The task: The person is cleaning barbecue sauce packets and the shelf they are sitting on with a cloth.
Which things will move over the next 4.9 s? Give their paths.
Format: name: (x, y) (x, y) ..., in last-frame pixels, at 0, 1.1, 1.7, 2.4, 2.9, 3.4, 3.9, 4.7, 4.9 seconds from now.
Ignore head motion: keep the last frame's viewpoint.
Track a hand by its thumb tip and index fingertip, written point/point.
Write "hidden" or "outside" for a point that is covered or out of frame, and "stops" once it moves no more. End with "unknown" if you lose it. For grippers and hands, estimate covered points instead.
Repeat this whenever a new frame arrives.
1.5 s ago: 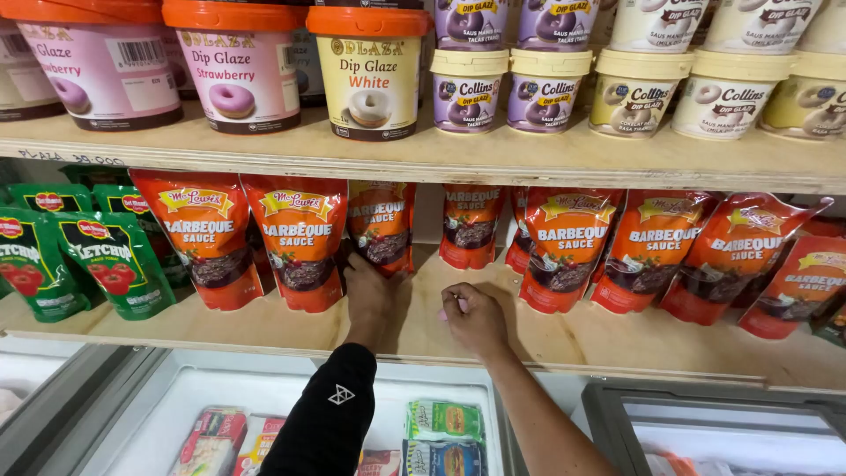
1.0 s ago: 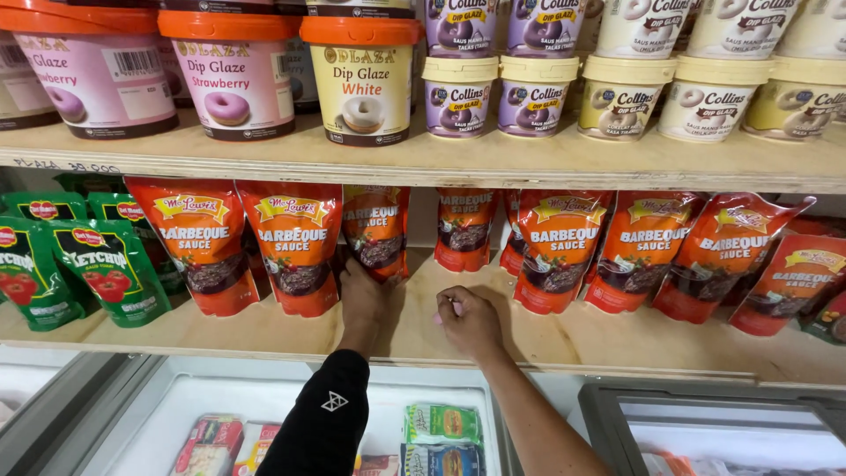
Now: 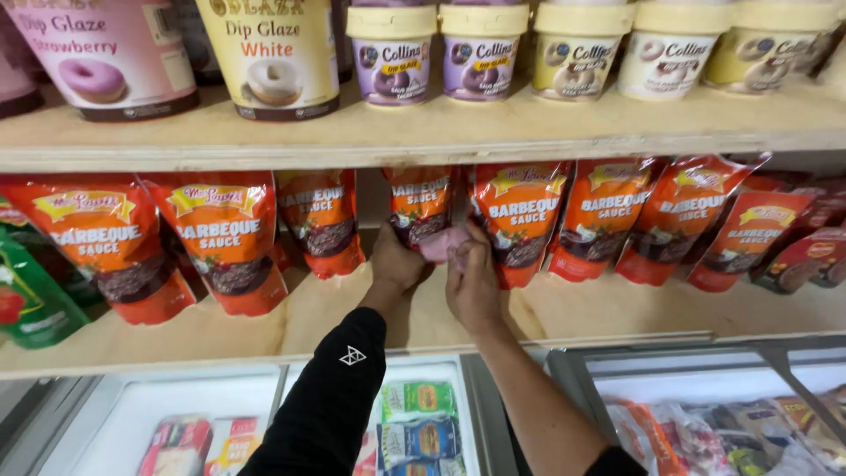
pink cloth: (443, 245) (421, 196) (388, 221) (459, 272) (468, 227) (444, 234) (456, 241) (460, 247) (461, 249)
red barbecue sauce pouch: (422, 209) (404, 260) (414, 236) (407, 260) (404, 253) (400, 268) (394, 261) (398, 247) (394, 255)
left hand: (441, 248)/(400, 217) (439, 314)/(417, 271) (426, 298)/(416, 289) (428, 293)/(406, 259) (403, 220)/(388, 202) (368, 211)/(393, 196) (354, 210)/(374, 183) (352, 228)/(365, 213) (361, 254)/(380, 251)
right hand: (451, 252)/(465, 247) (414, 240)/(418, 193) (371, 305)/(361, 272) (477, 249)/(460, 268) (460, 215)/(460, 239) (447, 247)/(444, 207) (451, 249)/(455, 231) (432, 276)/(429, 264) (430, 291)/(427, 289)

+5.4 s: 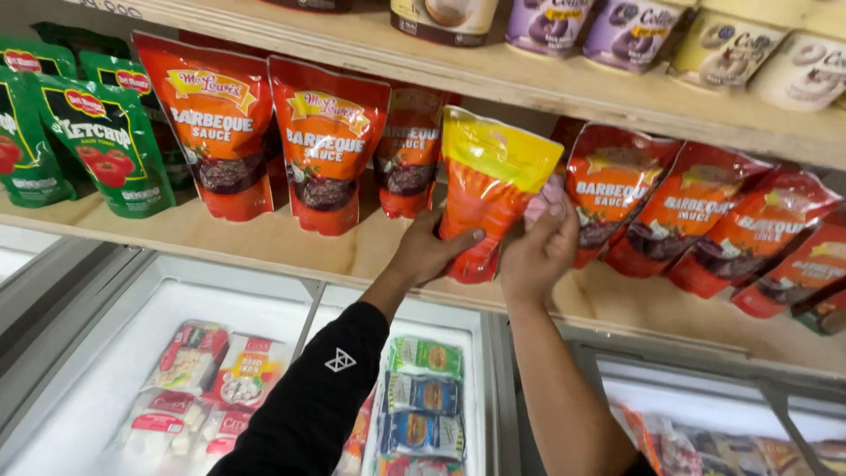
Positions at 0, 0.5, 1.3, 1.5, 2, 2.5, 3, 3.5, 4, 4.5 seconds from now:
pink cloth: (543, 205) (434, 174) (421, 166) (453, 232) (474, 239) (489, 239) (427, 259) (477, 245) (467, 239) (457, 234)
red barbecue sauce pouch: (488, 194) (491, 171) (463, 152) (472, 196) (458, 168) (479, 182) (458, 175) (473, 177) (472, 182) (426, 173)
left hand: (480, 237)/(464, 210) (474, 246)/(466, 201) (470, 244)/(469, 223) (470, 233)/(473, 227) (470, 227)/(449, 194) (463, 172)/(462, 163) (434, 132)/(444, 154) (452, 132)/(433, 117) (449, 193)/(451, 180) (438, 249)/(407, 183)
right hand: (544, 203)/(542, 185) (441, 241)/(433, 220) (431, 217)/(424, 184) (446, 270)/(446, 260) (459, 255)/(467, 255) (497, 239)/(500, 213) (432, 293)/(430, 279) (433, 269)/(465, 248) (468, 243)/(476, 225) (441, 240)/(450, 225)

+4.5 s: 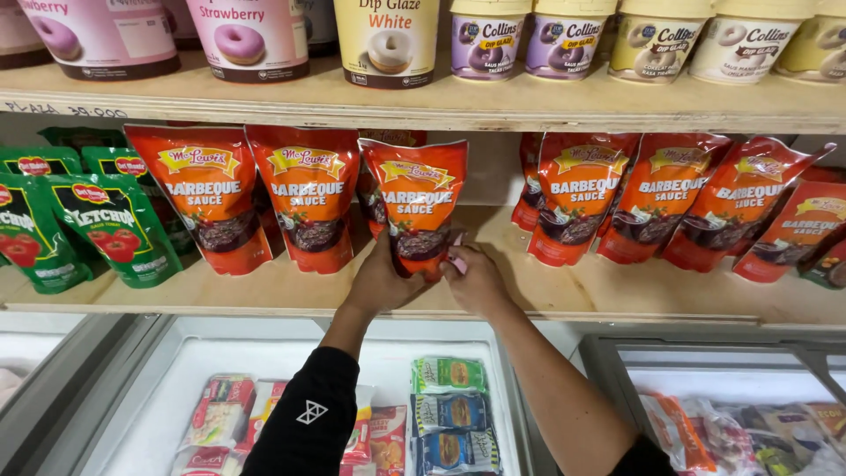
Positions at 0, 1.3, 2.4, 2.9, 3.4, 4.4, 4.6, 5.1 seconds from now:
pink cloth: (456, 257) (484, 266) (588, 274) (556, 241) (628, 173) (555, 171) (567, 212) (571, 223)
red barbecue sauce pouch: (416, 205) (410, 201) (442, 199) stops
red barbecue sauce pouch: (576, 197) (576, 197) (581, 208) (584, 204) (583, 220) (530, 214) (563, 218) (555, 214)
left hand: (437, 274)/(401, 215) (428, 258)/(366, 221) (552, 264)/(518, 243) (546, 285)/(554, 246) (563, 289)/(543, 239) (539, 275)/(525, 250) (552, 277)/(540, 240) (545, 276)/(530, 247)
right hand: (441, 264)/(449, 249) (511, 273)/(525, 254) (629, 256)/(622, 246) (532, 268)/(529, 246) (609, 167)/(629, 172) (571, 197)/(574, 152) (568, 244)/(586, 204) (564, 244)/(568, 206)

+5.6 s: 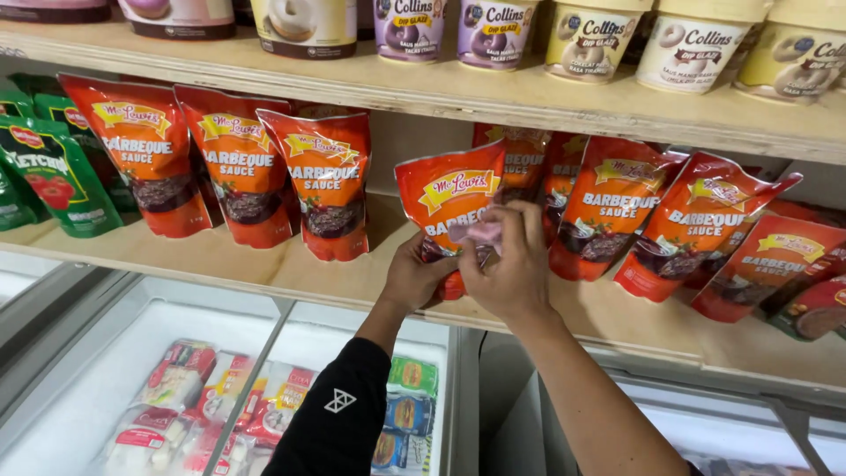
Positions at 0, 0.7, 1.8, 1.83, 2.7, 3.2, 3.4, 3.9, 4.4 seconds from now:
pink cloth: (478, 234) (470, 184) hidden hidden (451, 215) (499, 223) hidden hidden hidden
red barbecue sauce pouch: (451, 212) (463, 216) (463, 202) (467, 200) (464, 198) (472, 217) (470, 218) (484, 228) (466, 213)
left hand: (461, 260)/(460, 235) (470, 265)/(460, 231) (418, 239)/(445, 212) (418, 239)/(437, 211) (465, 260)/(454, 220) (466, 272)/(445, 226) (466, 274)/(449, 224) (478, 279)/(452, 218) (450, 195)/(442, 177)
right hand: (480, 236)/(493, 206) (485, 147)/(489, 143) (439, 239)/(459, 225) (446, 238)/(461, 230) (452, 242)/(456, 211) (495, 243)/(496, 223) (494, 223)/(494, 230) (491, 220)/(489, 191) (449, 290)/(457, 256)

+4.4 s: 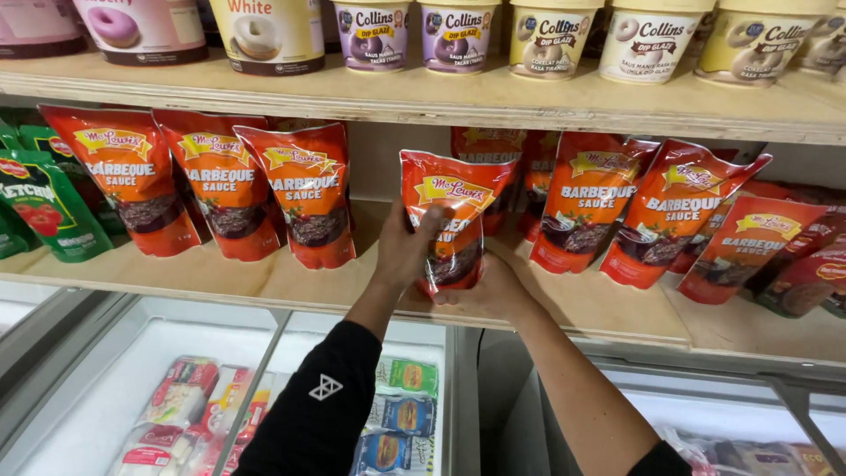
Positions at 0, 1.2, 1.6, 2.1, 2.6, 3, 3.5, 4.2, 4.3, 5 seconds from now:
pink cloth: hidden (465, 283) (458, 290) (456, 290) (479, 289) (502, 271) (506, 253) (497, 180) (473, 195) (439, 232)
red barbecue sauce pouch: (449, 221) (430, 212) (396, 193) (389, 186) (390, 196) (391, 185) stops
red barbecue sauce pouch: (490, 152) (490, 152) (490, 152) (490, 152) (490, 152) (500, 179) (501, 182) (439, 246) (424, 240) (404, 207)
left hand: (433, 203)/(426, 186) (453, 277)/(404, 237) (422, 252)/(373, 208) (411, 241)/(369, 219) (425, 253)/(373, 229) (504, 239)/(455, 186) (500, 254)/(462, 207) (482, 294)/(450, 231) (481, 291)/(439, 229) (441, 263)/(445, 235)
right hand: (437, 297)/(444, 264) (448, 298)/(471, 274) (433, 299)/(450, 270) (436, 301)/(443, 276) (478, 292)/(479, 260) (509, 278)/(512, 238) (507, 262)/(524, 223) (487, 194)/(511, 148) (471, 197)/(505, 149) (443, 233)/(440, 216)

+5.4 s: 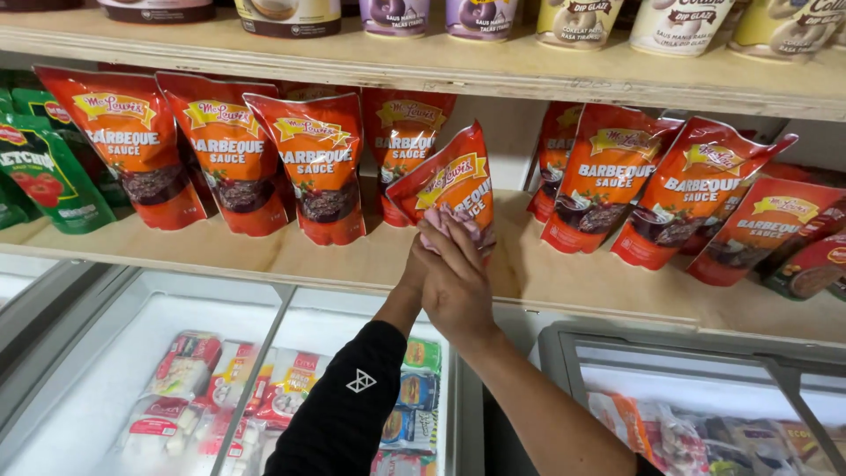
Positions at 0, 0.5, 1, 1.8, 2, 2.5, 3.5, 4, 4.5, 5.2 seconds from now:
pink cloth: (443, 227) (451, 193) (455, 174) (463, 143) (417, 249) (446, 244) (486, 246) (500, 248) (508, 222) (439, 209)
red barbecue sauce pouch: (449, 192) (438, 200) (479, 182) (472, 193) (472, 193) (464, 181) (482, 190) (473, 191) (464, 192) (450, 169)
left hand: (470, 242)/(462, 215) (460, 234)/(469, 206) (487, 247)/(425, 194) (481, 260)/(452, 194) (464, 272)/(460, 232) (470, 268)/(476, 239) (460, 228)/(441, 188) (471, 239)/(454, 200) (469, 237)/(463, 211) (466, 243)/(452, 211)
right hand: (436, 249)/(421, 228) (404, 230)/(443, 184) (465, 200)/(477, 178) (488, 162)/(482, 131) (428, 281)/(420, 265) (452, 282)/(440, 256) (481, 255)/(489, 228) (478, 246)/(489, 257) (501, 166)/(492, 170) (444, 246)/(434, 218)

